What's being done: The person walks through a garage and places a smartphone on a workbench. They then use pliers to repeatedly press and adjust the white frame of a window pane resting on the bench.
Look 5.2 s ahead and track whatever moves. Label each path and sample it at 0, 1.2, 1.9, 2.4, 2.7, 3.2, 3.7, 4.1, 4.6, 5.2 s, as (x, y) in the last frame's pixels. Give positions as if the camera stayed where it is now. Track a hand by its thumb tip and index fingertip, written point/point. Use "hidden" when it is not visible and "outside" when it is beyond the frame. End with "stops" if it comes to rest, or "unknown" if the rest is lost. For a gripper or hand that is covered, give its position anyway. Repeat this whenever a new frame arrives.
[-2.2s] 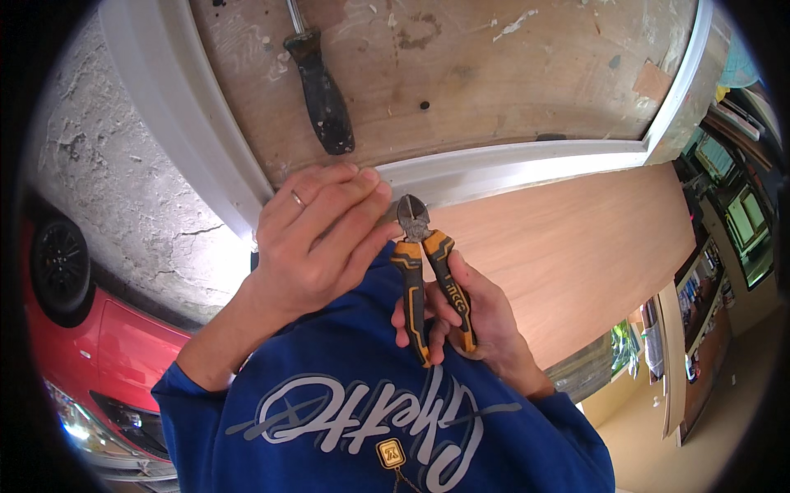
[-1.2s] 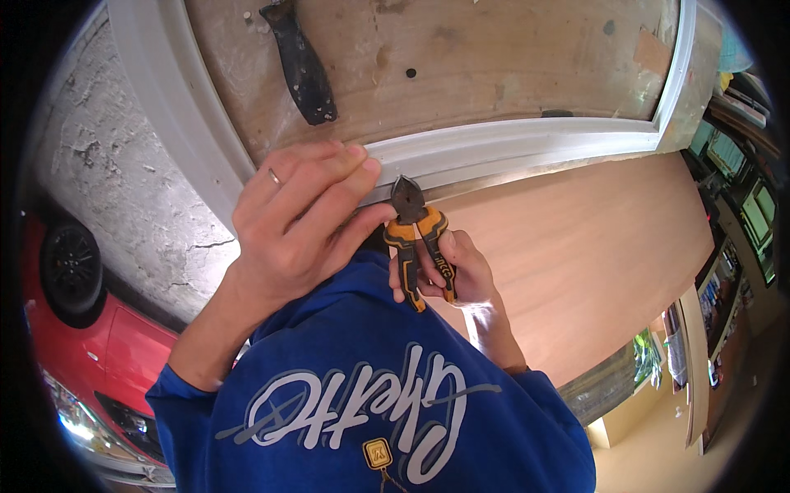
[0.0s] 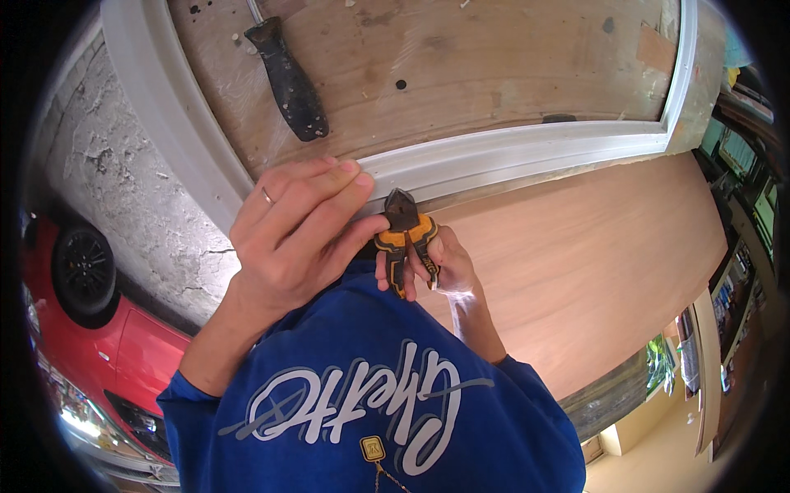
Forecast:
yellow and black cutting pliers: (406, 237) (409, 245) (410, 247) (414, 246) (414, 254) (433, 292) (604, 246) (631, 192) (633, 188) (641, 190)
left hand: (371, 224)/(361, 181) (369, 222)/(362, 183) (372, 222)/(363, 184) (372, 219)/(364, 182) (377, 228)/(361, 185) (397, 269)/(352, 169) (594, 206)/(585, 203) (632, 189)/(642, 159) (637, 195)/(636, 131) (642, 198)/(637, 137)
right hand: (444, 238)/(413, 280) (453, 242)/(383, 267) (455, 238)/(409, 306) (458, 238)/(424, 299) (464, 241)/(432, 322) (461, 302)/(433, 344) (619, 259)/(596, 262) (651, 193)/(612, 203) (650, 182)/(620, 208) (656, 186)/(644, 219)

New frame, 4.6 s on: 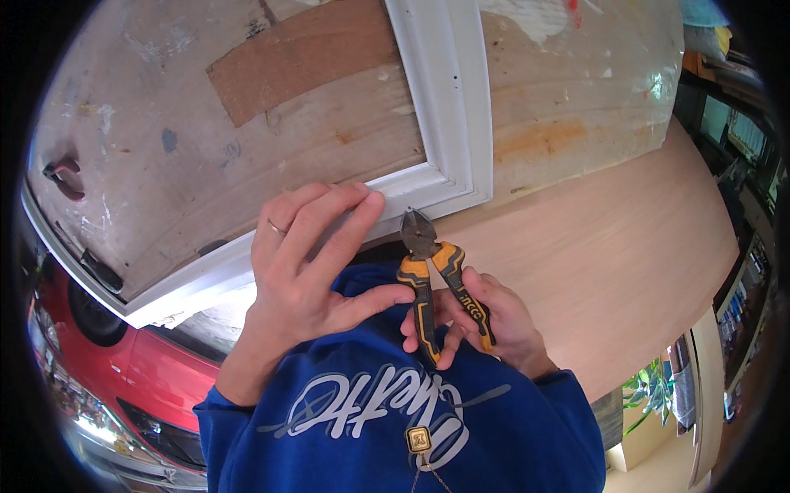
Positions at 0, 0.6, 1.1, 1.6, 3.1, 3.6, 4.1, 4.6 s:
yellow and black cutting pliers: (432, 271) (446, 275) (447, 277) (439, 262) (429, 251) (435, 261) (435, 264) (428, 247)
left hand: (405, 294)/(372, 200) (409, 299)/(380, 208) (404, 290)/(379, 217) (407, 279)/(383, 215) (404, 273)/(377, 202) (408, 276)/(377, 205) (404, 280)/(376, 210) (401, 266)/(373, 208)
right hand: (472, 257)/(410, 299) (487, 262)/(441, 321) (487, 258)/(432, 313) (473, 250)/(418, 282) (467, 252)/(409, 268) (478, 246)/(471, 319) (475, 252)/(452, 316) (461, 246)/(449, 284)

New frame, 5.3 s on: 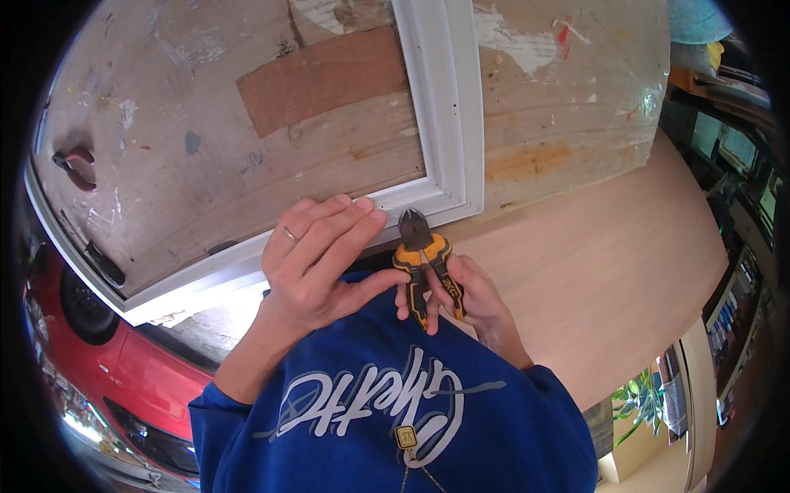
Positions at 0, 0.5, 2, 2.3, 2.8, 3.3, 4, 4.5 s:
yellow and black cutting pliers: (422, 260) (445, 288) (549, 57) (526, 179) (294, 312) (179, 301) (184, 304) (184, 306)
white window frame: (247, 260) (247, 260) (261, 244) (217, 279) (104, 245) (208, 226) (231, 219) (231, 219)
left hand: (400, 280)/(373, 215) (408, 291)/(373, 213) (75, 212)/(68, 223) (51, 215)/(44, 217) unknown
right hand: (458, 248)/(452, 306) (480, 288)/(414, 315) (549, 80)/(523, 122) (542, 195)/(494, 242) (300, 331)/(283, 341) (170, 328)/(168, 324) (171, 330)/(172, 329) (183, 333)/(187, 328)

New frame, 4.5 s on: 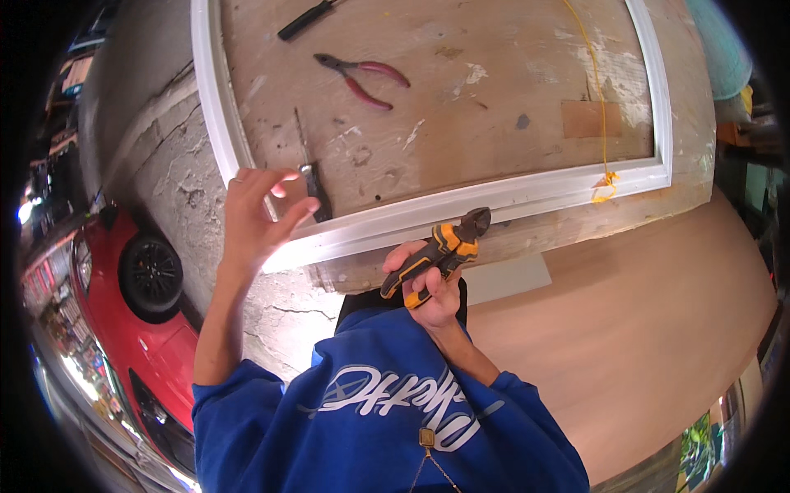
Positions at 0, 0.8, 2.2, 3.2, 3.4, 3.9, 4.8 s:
yellow and black cutting pliers: (442, 250) (389, 282) (346, 301) stops
white window frame: (475, 203) (448, 224) (388, 228) stops
left hand: (309, 203)/(292, 172) (330, 269)/(313, 234) (317, 278)/(293, 230) (321, 272)/(306, 231) stops
right hand: (439, 273)/(416, 282) (402, 304)/(394, 335) (363, 293)/(353, 348) (377, 291)/(352, 349) (374, 289)/(352, 349) (371, 288)/(362, 348) (370, 291)/(356, 351)

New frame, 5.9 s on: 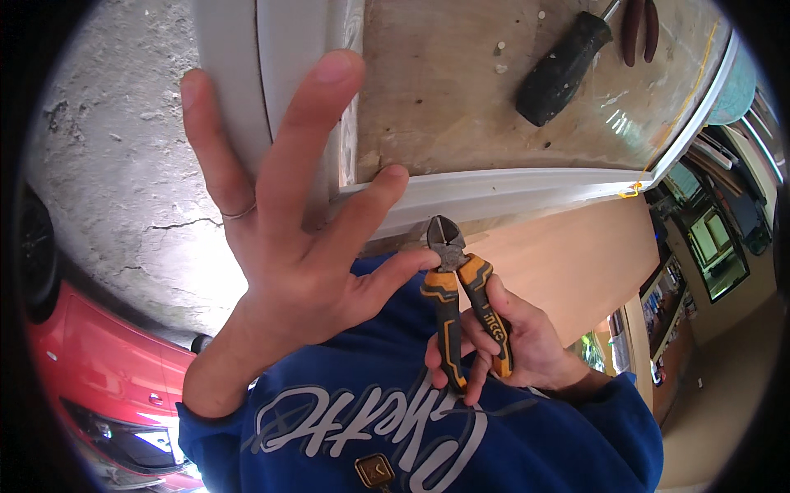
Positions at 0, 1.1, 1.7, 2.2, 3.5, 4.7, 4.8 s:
yellow and black cutting pliers: (458, 288) (439, 285) (443, 288) (454, 287) (441, 279) (446, 287) (445, 285)
left hand: (424, 258)/(383, 177) (420, 266)/(417, 183) (428, 269)/(417, 186) (431, 255)/(412, 177) unknown
right hand: (498, 265)/(495, 355) (482, 272)/(462, 346) (485, 271)/(475, 354) (493, 266)/(496, 353) (482, 270)/(462, 341) (492, 266)/(484, 355) (489, 266)/(479, 350)

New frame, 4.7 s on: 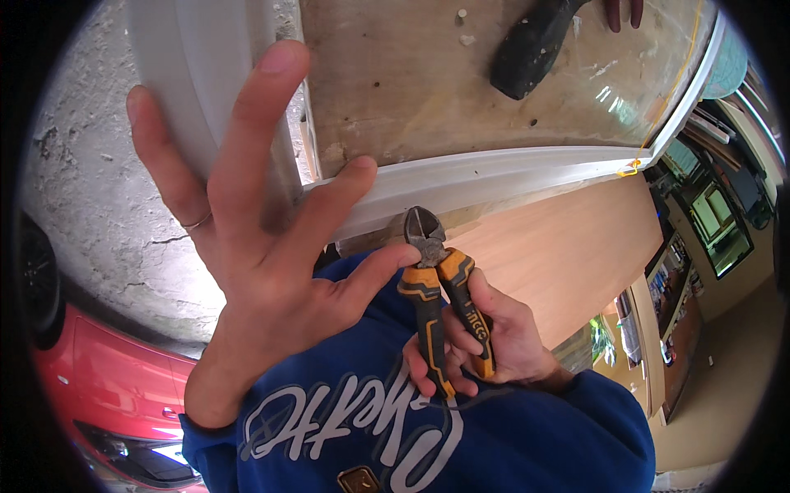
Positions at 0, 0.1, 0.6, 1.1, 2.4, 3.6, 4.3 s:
yellow and black cutting pliers: (438, 283) (437, 281) (427, 279) (422, 275) (483, 261) hidden (505, 282)
left hand: (400, 247)/(354, 169) (400, 250)/(357, 168) (395, 259)/(360, 173) (401, 265)/(373, 168) (432, 239)/(393, 166) (460, 152)/(438, 72) (453, 179)/(436, 112)
right hand: (486, 259)/(482, 353) (482, 259)/(477, 348) (471, 261)/(451, 336) (459, 278)/(418, 323) (515, 242)/(532, 323) (382, 18)/(299, 86) (540, 242)/(419, 225)

